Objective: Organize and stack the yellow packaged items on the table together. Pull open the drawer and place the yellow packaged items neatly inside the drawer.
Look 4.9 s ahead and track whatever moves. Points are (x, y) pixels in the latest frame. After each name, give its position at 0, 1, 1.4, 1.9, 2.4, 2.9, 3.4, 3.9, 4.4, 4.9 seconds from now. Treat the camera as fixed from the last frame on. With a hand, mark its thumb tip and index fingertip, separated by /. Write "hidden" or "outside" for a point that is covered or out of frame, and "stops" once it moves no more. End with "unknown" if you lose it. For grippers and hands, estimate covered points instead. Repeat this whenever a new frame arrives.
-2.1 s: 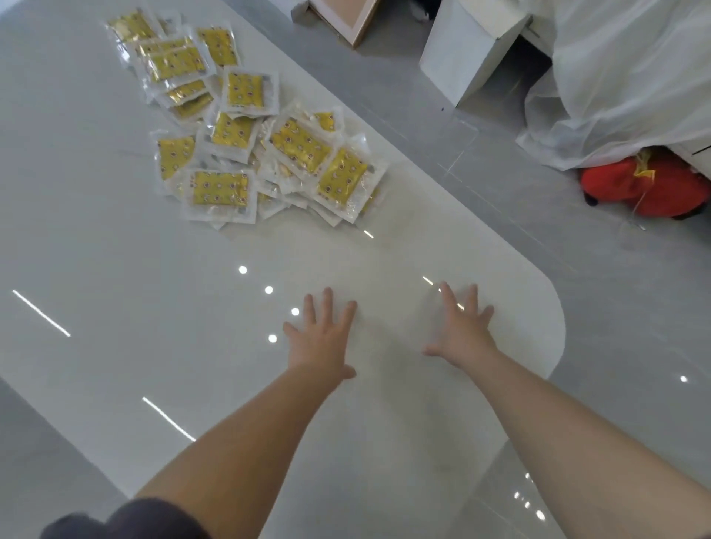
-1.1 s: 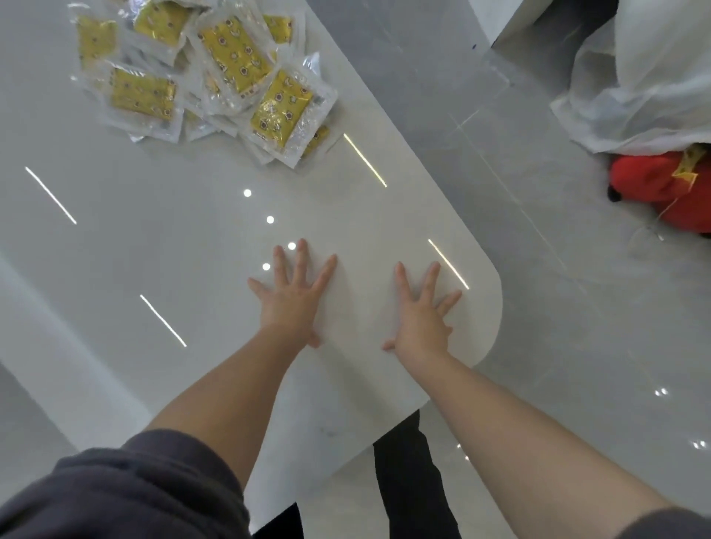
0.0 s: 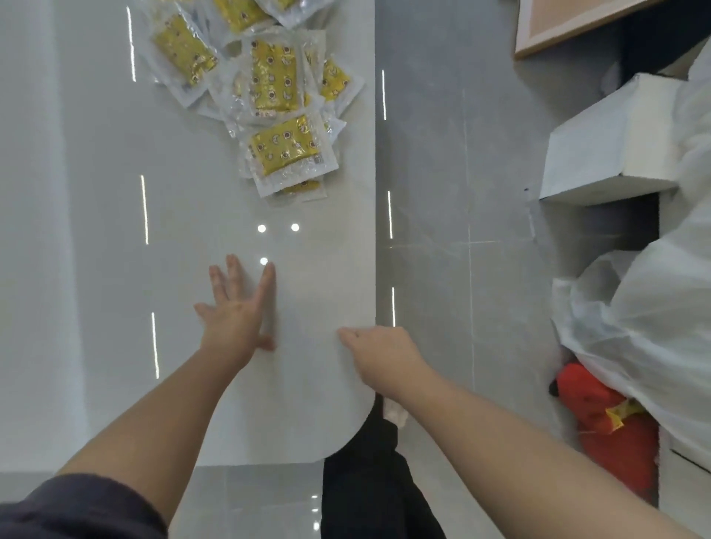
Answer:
white drawer with wood-grain bottom: hidden hidden hidden (403, 117) (409, 114) (415, 117) (417, 89) stops
yellow packet in clear wrapper: (274, 76) (274, 76) (274, 76) (274, 76) (274, 76) (274, 76) (274, 76) (273, 74) (262, 49) (249, 46)
yellow packet in clear wrapper: hidden hidden hidden hidden hidden hidden hidden (325, 93) (312, 76) (312, 88)
left hand: (272, 341)/(266, 262) (366, 84)/outside (358, 93)/outside (359, 93)/outside (360, 80)/outside (386, 162)/(394, 88) (344, 117)/(329, 70) (288, 67)/(245, 33) (269, 23)/(239, 9) (235, 15)/(216, 17)
right hand: (370, 347)/(346, 333) (402, 98)/(394, 99) (362, 112)/(356, 119) (432, 113)/(424, 123) (452, 125)/(450, 115) (478, 128)/(477, 129) (436, 98)/(429, 89) (310, 49)/(320, 50) (302, 56)/(316, 73) (323, 63)/(317, 62)

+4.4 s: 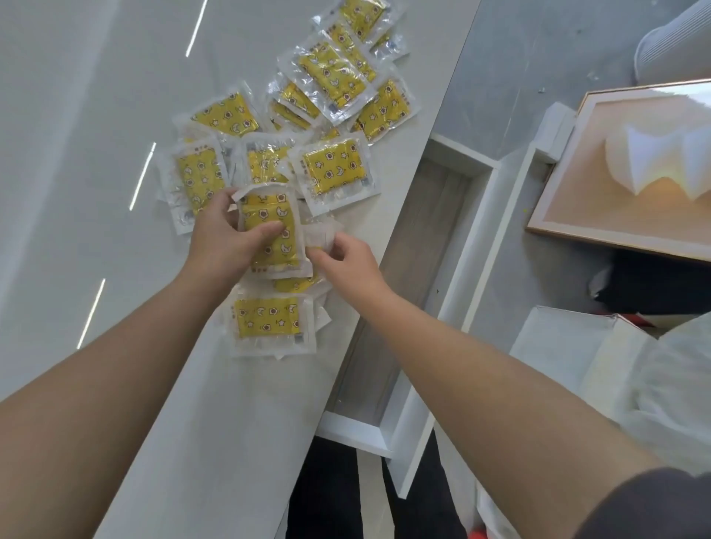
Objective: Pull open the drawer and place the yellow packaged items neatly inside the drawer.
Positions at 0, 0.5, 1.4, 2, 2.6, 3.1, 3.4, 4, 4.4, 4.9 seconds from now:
yellow packet in clear wrapper: (267, 316) (267, 316) (267, 316) (267, 316) (224, 415) (249, 401) (383, 390) (364, 379) stops
yellow packet in clear wrapper: (270, 230) (260, 219) (316, 251) (344, 259) (276, 301) stops
yellow packet in clear wrapper: hidden (293, 329) (293, 329) (293, 329) (246, 401) (280, 406) (411, 366) (386, 347) (378, 350) (379, 341)
yellow packet in clear wrapper: (317, 244) (312, 257) (241, 257) (259, 263) stops
left hand: (283, 221)/(260, 194) (252, 205)/(233, 198) (319, 240)/(285, 240) (246, 272)/(243, 263) (204, 419)/(206, 412) (234, 397)/(240, 382) (362, 385)/(363, 377) (350, 387)/(348, 392) (353, 394)/(355, 399) (350, 383)/(333, 373)
right hand: (307, 250)/(317, 261) (324, 266)/(321, 254) (330, 279)/(329, 274) (365, 290)/(365, 253) (283, 381)/(279, 370) (293, 397)/(294, 368) (416, 364)/(407, 344) (394, 336)/(381, 313) (386, 334)/(373, 317) (392, 310)/(381, 312)

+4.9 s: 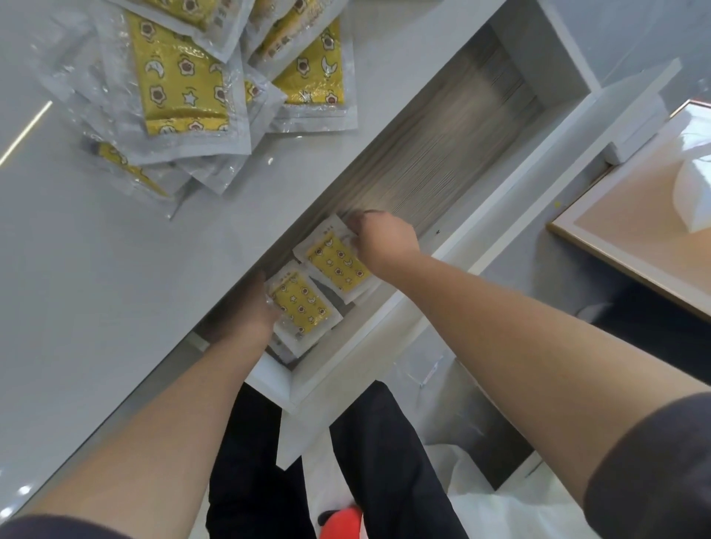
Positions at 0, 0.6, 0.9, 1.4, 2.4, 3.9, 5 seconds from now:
yellow packet in clear wrapper: (300, 302) (313, 288) (315, 288) (357, 249) (337, 232) stops
yellow packet in clear wrapper: (180, 78) (180, 78) (180, 78) (180, 78) (180, 78) (145, 53) (314, 68)
yellow packet in clear wrapper: (337, 261) (351, 253) (352, 248) (384, 210) (375, 216) (427, 162) (427, 162)
yellow packet in clear wrapper: (178, 6) (178, 6) (178, 6) (178, 6) (178, 6) outside outside
left hand: (276, 303)/(259, 282) (277, 287)/(270, 302) (309, 282)/(278, 260) (340, 266)/(305, 239) (313, 247)/(304, 238) outside (139, 119)/(126, 99)
right hand: (370, 232)/(354, 231) (381, 221)/(358, 214) (384, 219)/(360, 209) (410, 196)/(396, 154) (392, 226)/(389, 191) (167, 93)/(264, 65) (319, 144)/(314, 123)

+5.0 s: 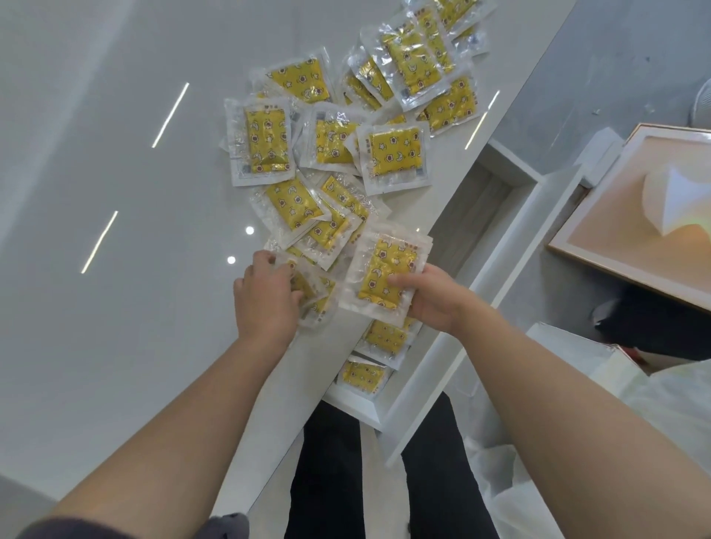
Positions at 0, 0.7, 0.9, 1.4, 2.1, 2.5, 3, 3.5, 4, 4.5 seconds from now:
yellow packet in clear wrapper: (388, 272) (480, 223) (454, 236) (441, 243) (456, 223) stops
yellow packet in clear wrapper: (300, 283) (440, 284) (431, 287) (424, 288) (426, 264) (417, 277) (424, 270) (427, 264) (449, 264) hidden
yellow packet in clear wrapper: hidden hidden hidden hidden (458, 256) (473, 195) (467, 192) (466, 191) (474, 197) (474, 197)
left hand: (297, 290)/(287, 280) (432, 293)/(434, 290) (423, 289)/(419, 290) (417, 289)/(413, 285) (426, 251)/(416, 252) (408, 274)/(403, 276) (406, 277)/(420, 292) (431, 268)/(430, 289) (434, 254)/(443, 263) (290, 206)/(244, 217)
right hand: (386, 286)/(377, 268) (486, 217)/(486, 210) (459, 227)/(460, 216) (450, 223)/(460, 232) (445, 249)/(441, 246) (491, 189)/(481, 178) (478, 216)/(465, 187) (480, 215)/(465, 193) (475, 214)/(462, 216) (361, 207)/(372, 202)

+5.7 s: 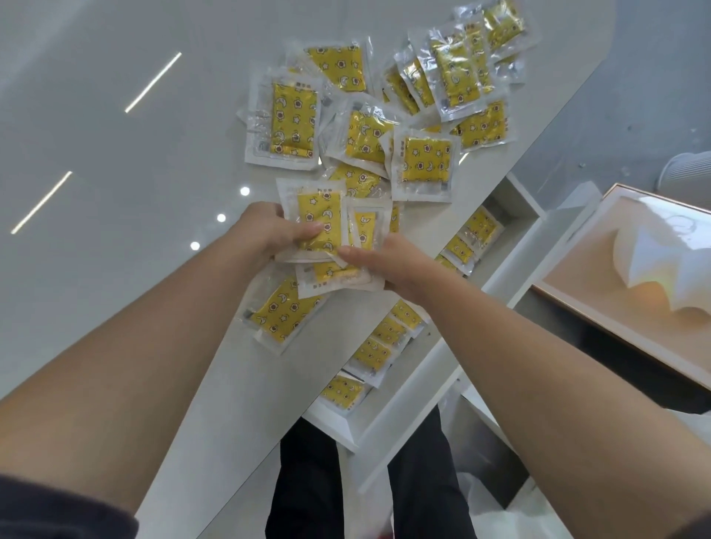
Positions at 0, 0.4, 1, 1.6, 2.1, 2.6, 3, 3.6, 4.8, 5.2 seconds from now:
yellow packet in clear wrapper: (319, 219) (370, 275) (396, 282) (487, 224) (467, 239) stops
yellow packet in clear wrapper: (286, 308) (288, 302) (321, 309) (443, 282) (440, 261) (430, 273) (439, 278) (412, 300) (432, 303) (447, 304)
yellow packet in clear wrapper: (364, 230) (407, 267) (432, 284) (511, 203) (485, 205) (479, 211) (484, 219) stops
yellow packet in clear wrapper: (336, 270) (308, 241) stops
left hand: (327, 225)/(307, 224) (285, 310)/(266, 298) (326, 313)/(303, 305) (455, 284)/(445, 284) (451, 255)/(426, 263) (439, 271)/(421, 274) (448, 279)/(433, 273) (405, 308)/(407, 319) (426, 313)/(416, 289) (395, 288)/(395, 281)
right hand: (335, 249)/(346, 253) (374, 291)/(376, 286) (406, 299)/(400, 289) (498, 224)/(507, 219) (509, 210)/(499, 204) (493, 238)/(479, 212) (458, 261)/(453, 255) (464, 261)/(462, 262) (461, 273)/(436, 248) (447, 258)/(435, 239)

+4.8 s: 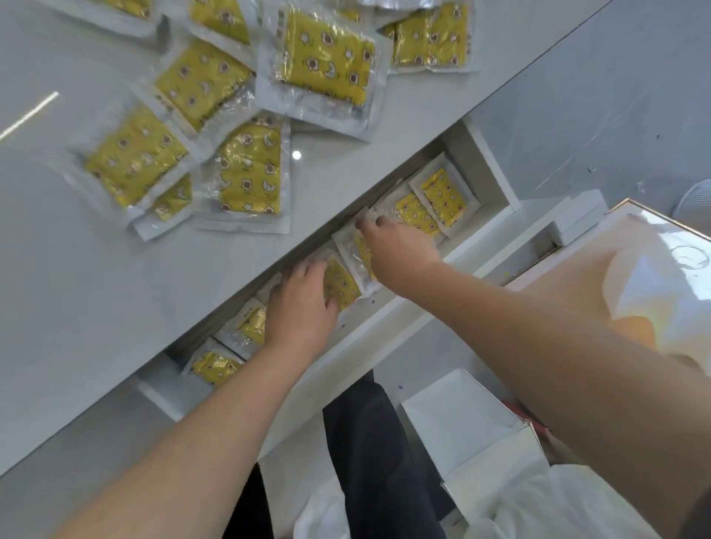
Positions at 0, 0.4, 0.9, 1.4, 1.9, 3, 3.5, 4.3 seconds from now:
yellow packet in clear wrapper: (339, 283) (322, 280) hidden hidden hidden hidden hidden hidden
yellow packet in clear wrapper: (251, 167) (251, 167) (241, 167) (200, 178) (204, 103) (336, 284) (322, 293) (294, 317)
yellow packet in clear wrapper: (136, 156) (136, 156) (156, 152) (63, 192) (47, 159) (254, 359) (244, 353) (246, 351)
yellow packet in clear wrapper: (201, 81) (201, 81) (201, 81) (201, 81) (185, 81) (369, 249) (336, 262) (330, 277)
yellow packet in clear wrapper: (172, 198) (172, 198) (142, 190) (110, 181) (62, 103) (267, 331) (265, 333) (263, 337)
left hand: (330, 295)/(326, 263) (247, 241)/(253, 233) (175, 172)/(122, 138) (91, 181)/(79, 170) (79, 144)/(63, 133) (266, 332)/(250, 333) (241, 360)/(217, 359) (232, 343)/(209, 339)
right hand: (387, 253)/(362, 216) (335, 214)/(329, 186) (221, 167)/(275, 180) (198, 176)/(204, 175) (202, 119)/(207, 123) (339, 286)/(345, 266) (330, 294)/(337, 281) (308, 309)/(315, 316)

